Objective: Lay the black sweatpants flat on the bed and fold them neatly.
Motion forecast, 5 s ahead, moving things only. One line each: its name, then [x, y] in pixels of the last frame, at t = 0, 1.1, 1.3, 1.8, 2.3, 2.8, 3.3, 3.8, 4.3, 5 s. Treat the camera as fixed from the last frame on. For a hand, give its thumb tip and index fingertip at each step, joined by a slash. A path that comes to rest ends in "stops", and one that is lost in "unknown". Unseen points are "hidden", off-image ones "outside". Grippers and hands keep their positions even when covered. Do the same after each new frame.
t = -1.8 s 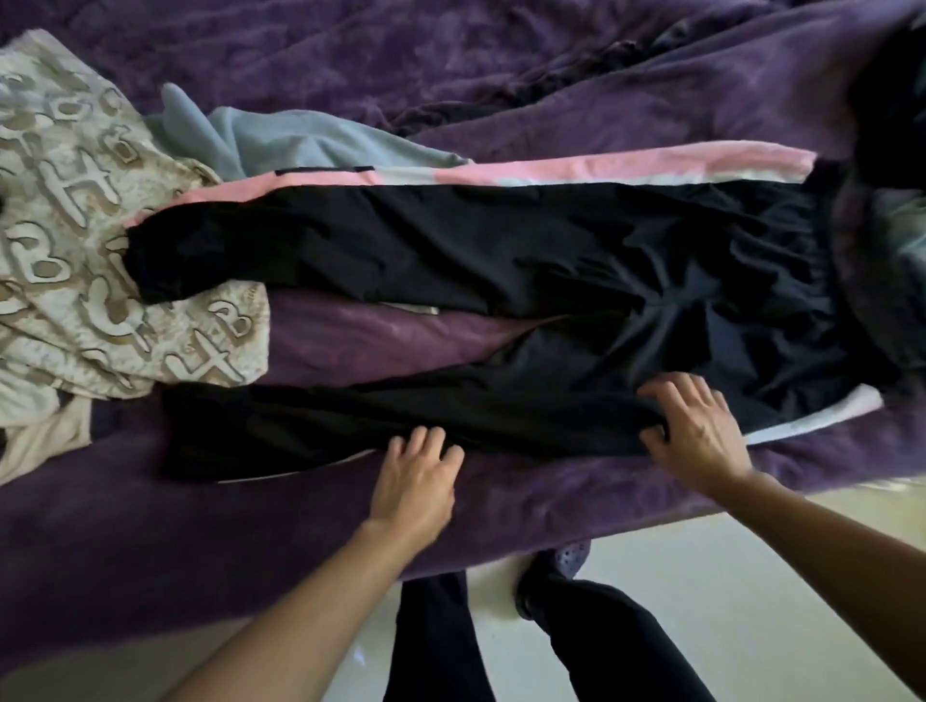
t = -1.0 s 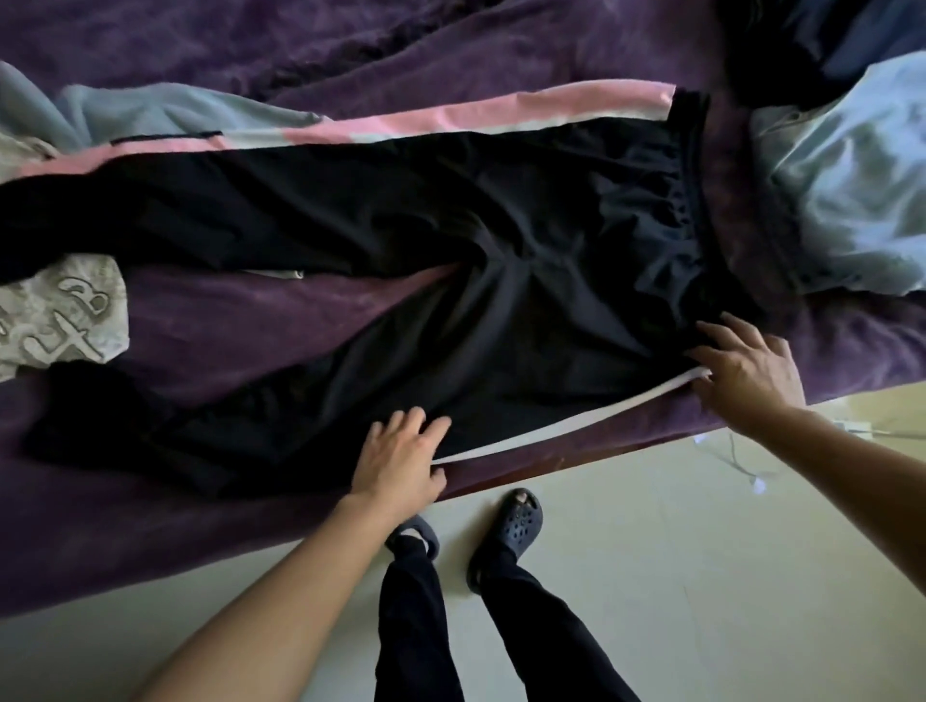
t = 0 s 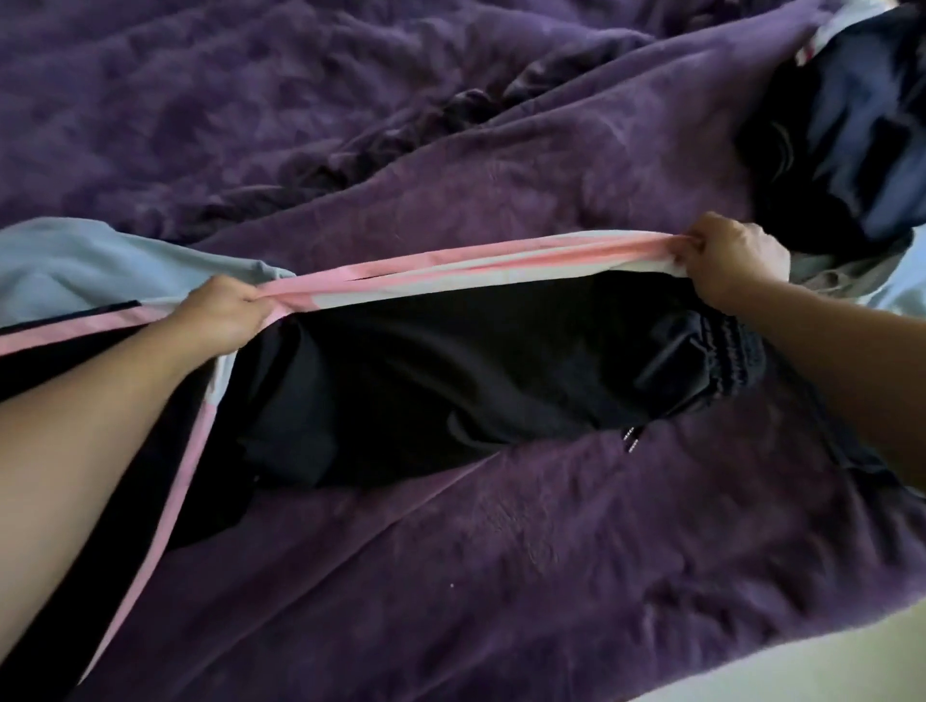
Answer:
black sweatpants with pink stripes: [376, 384] [304, 401] [226, 426] [194, 436] [171, 409] [419, 366] [450, 362] [388, 365] [358, 380] [206, 404]
left hand: [272, 306]/[270, 325] [95, 672]/[91, 628] outside outside outside [343, 426]/[318, 375] [407, 421]/[343, 368] [362, 415]/[336, 376] [413, 425]/[394, 372] [112, 522]/[133, 507]
right hand: [676, 239]/[691, 240] [260, 397]/[226, 355] [219, 343]/[230, 343] [161, 346]/[155, 289] [143, 364]/[164, 310] [449, 410]/[454, 377] [681, 302]/[737, 279] [501, 312]/[547, 268] [495, 307]/[503, 288] [160, 367]/[194, 338]

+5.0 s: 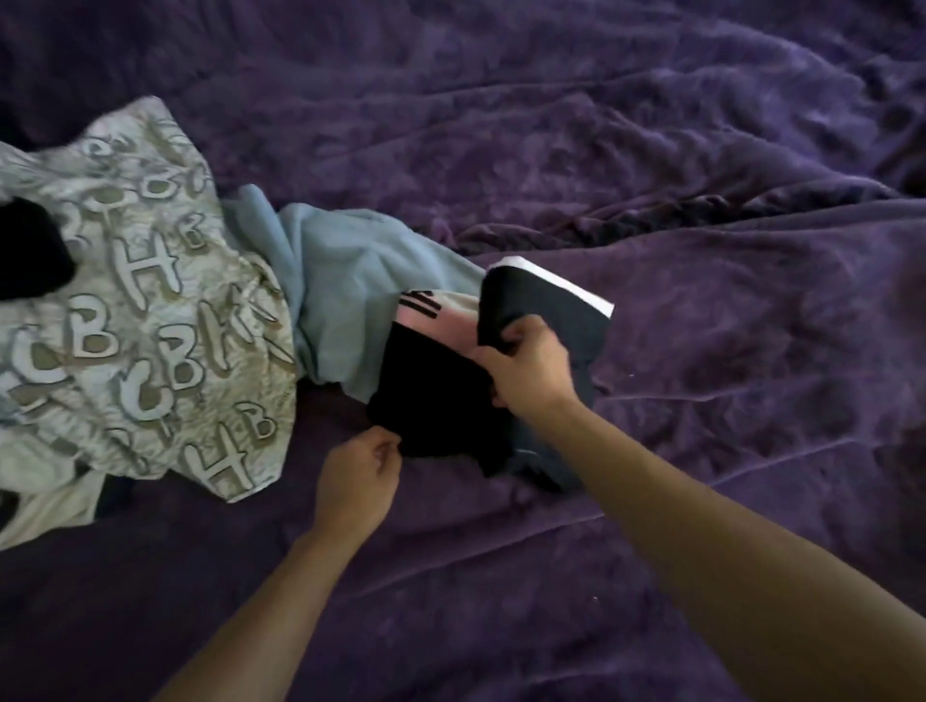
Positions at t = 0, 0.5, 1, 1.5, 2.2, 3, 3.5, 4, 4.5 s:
black sweatpants with pink stripes: [485, 384] [441, 379] [445, 379] [465, 385] outside outside outside outside outside
left hand: [390, 445]/[400, 439] [428, 336]/[402, 311] [451, 354]/[452, 313] [452, 328]/[420, 274] [769, 423]/[754, 414] outside outside outside outside
right hand: [475, 349]/[500, 335] [538, 331]/[545, 308] [477, 390]/[505, 349] [515, 335]/[571, 304] [905, 474]/outside outside outside outside outside

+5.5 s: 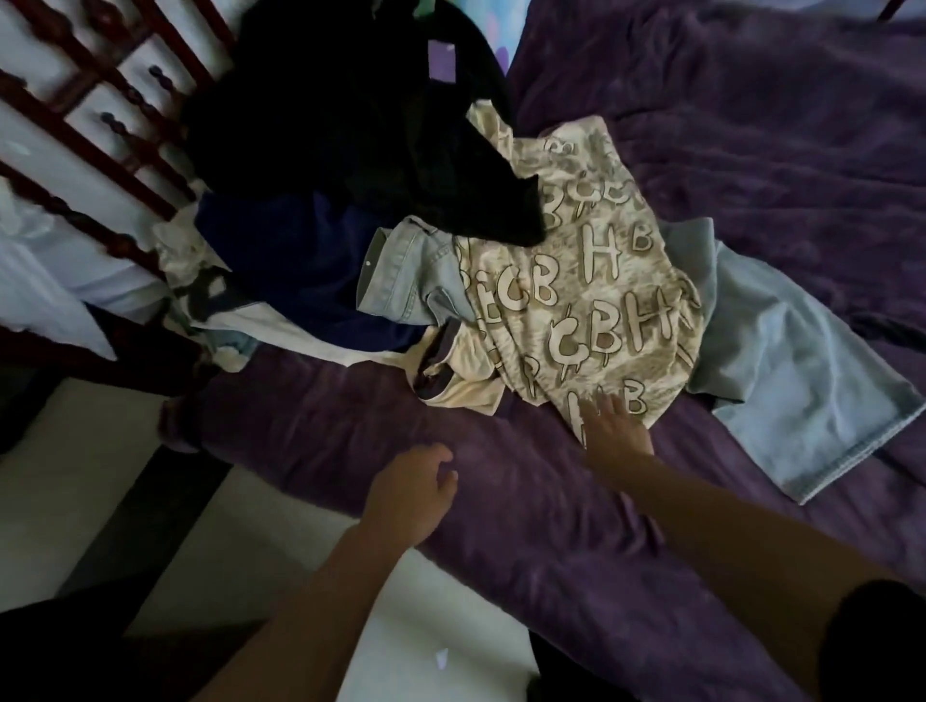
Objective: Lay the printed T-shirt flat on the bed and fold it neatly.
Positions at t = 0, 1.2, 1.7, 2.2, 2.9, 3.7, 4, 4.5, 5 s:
beige letter-printed shirt: [579, 290] [632, 75] [651, 212] outside outside [403, 5] outside [453, 155] [495, 96]
left hand: [454, 469]/[451, 452] [430, 129]/outside outside outside unknown

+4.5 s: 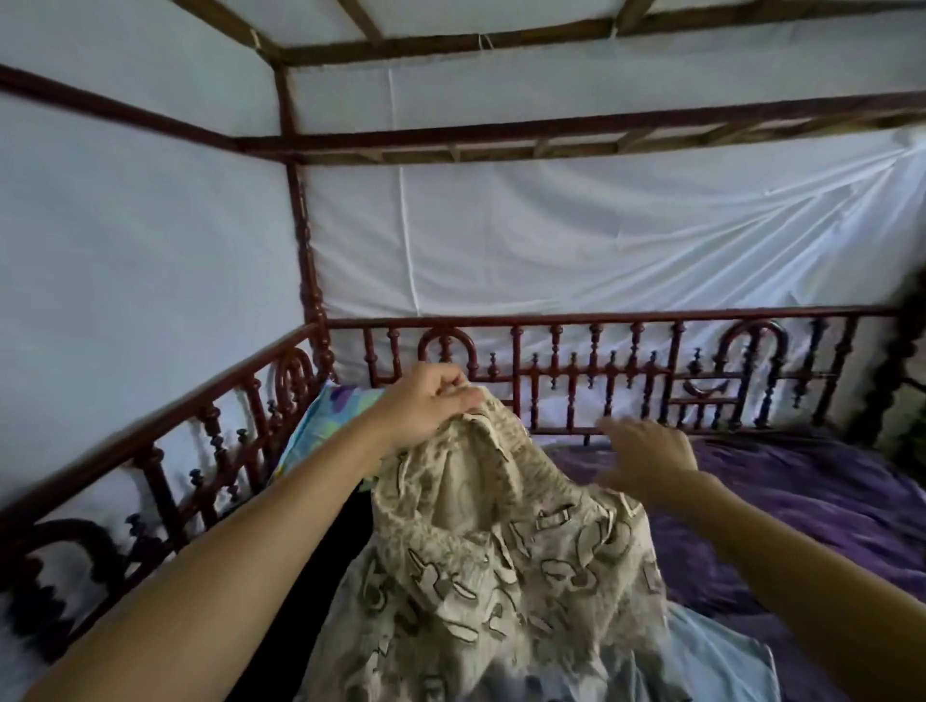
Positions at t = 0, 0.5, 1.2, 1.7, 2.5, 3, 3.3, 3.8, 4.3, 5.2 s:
beige letter-printed shirt: [492, 579] [487, 539] [408, 542] [461, 521] [648, 651] outside outside outside outside outside
left hand: [484, 393]/[463, 409] [374, 455]/[358, 461] [407, 415]/[417, 403] [415, 413]/[371, 438] [536, 419]/[537, 420] [810, 511]/[804, 514] [868, 567]/[869, 565] [690, 658]/[679, 652] [655, 564]/[651, 570] outside
right hand: [594, 474]/[598, 432] [524, 427]/[528, 431] [497, 451]/[495, 450] [539, 399]/[531, 416] [849, 674]/[833, 655] outside outside [891, 686]/[874, 661] [858, 587]/[869, 595] outside

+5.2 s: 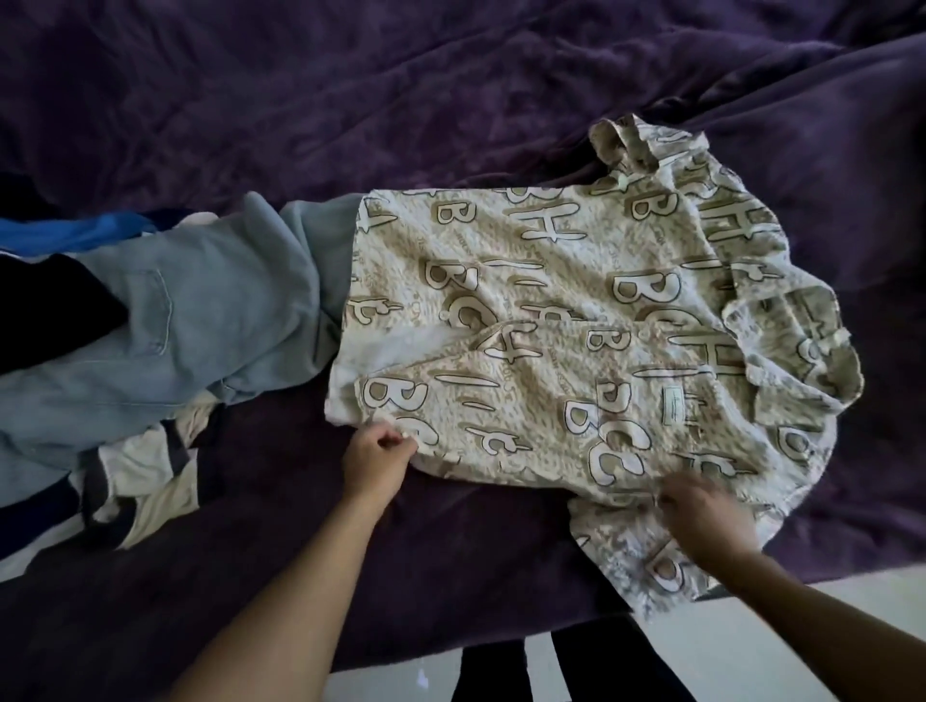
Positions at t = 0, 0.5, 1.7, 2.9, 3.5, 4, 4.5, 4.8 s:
beige letter-printed shirt: [586, 347] [580, 346] [587, 363] [568, 290] [565, 311] [486, 306] [478, 316] [439, 304]
left hand: [415, 442]/[402, 451] [421, 423]/[374, 380] [320, 440]/[321, 458] [518, 278]/[515, 259] [634, 320]/[650, 294] [484, 341]/[485, 331] [538, 360]/[540, 326] [408, 341]/[417, 326]
right hand: [663, 498]/[655, 494] [586, 572]/[620, 503] [864, 363]/[857, 349] [703, 212]/[695, 214] [742, 287]/[753, 262] [516, 313]/[516, 298] [601, 299]/[609, 296] [481, 254]/[505, 233]

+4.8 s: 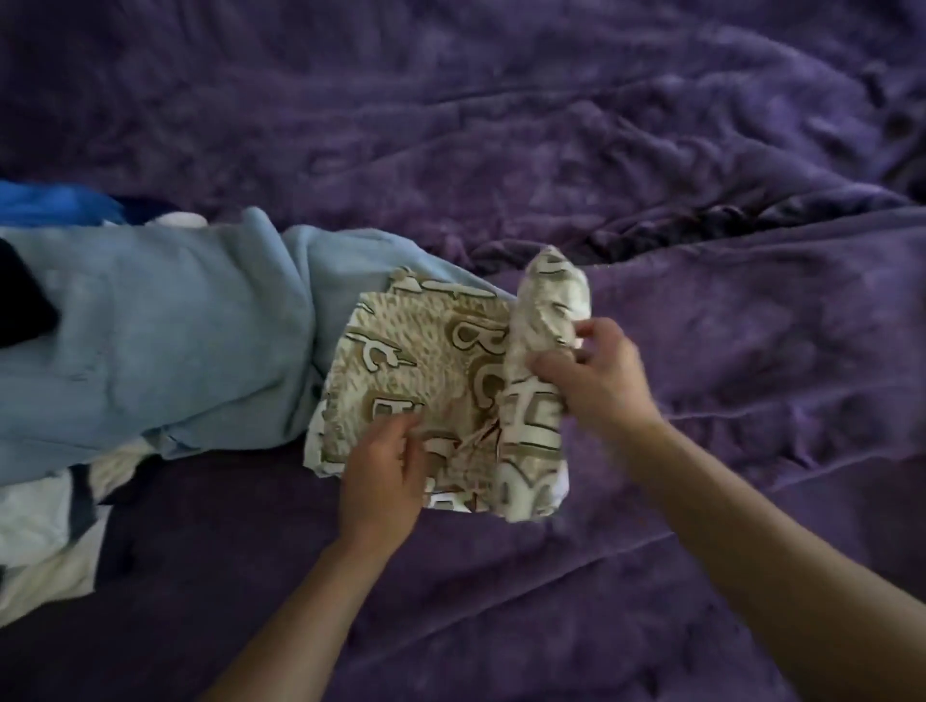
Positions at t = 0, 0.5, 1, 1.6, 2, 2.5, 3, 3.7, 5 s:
beige letter-printed shirt: [463, 398] [380, 394] [417, 391] [423, 391] [422, 407] outside hidden outside outside
left hand: [414, 433]/[427, 415] [326, 417]/[326, 389] [412, 339]/[394, 292] [364, 480]/[371, 420] [373, 485]/[408, 426] [762, 601]/[810, 567] outside outside outside
right hand: [529, 354]/[558, 333] [410, 359]/[401, 319] [457, 358]/[480, 313] [431, 523]/[433, 437] [474, 496]/[464, 448] outside outside outside outside

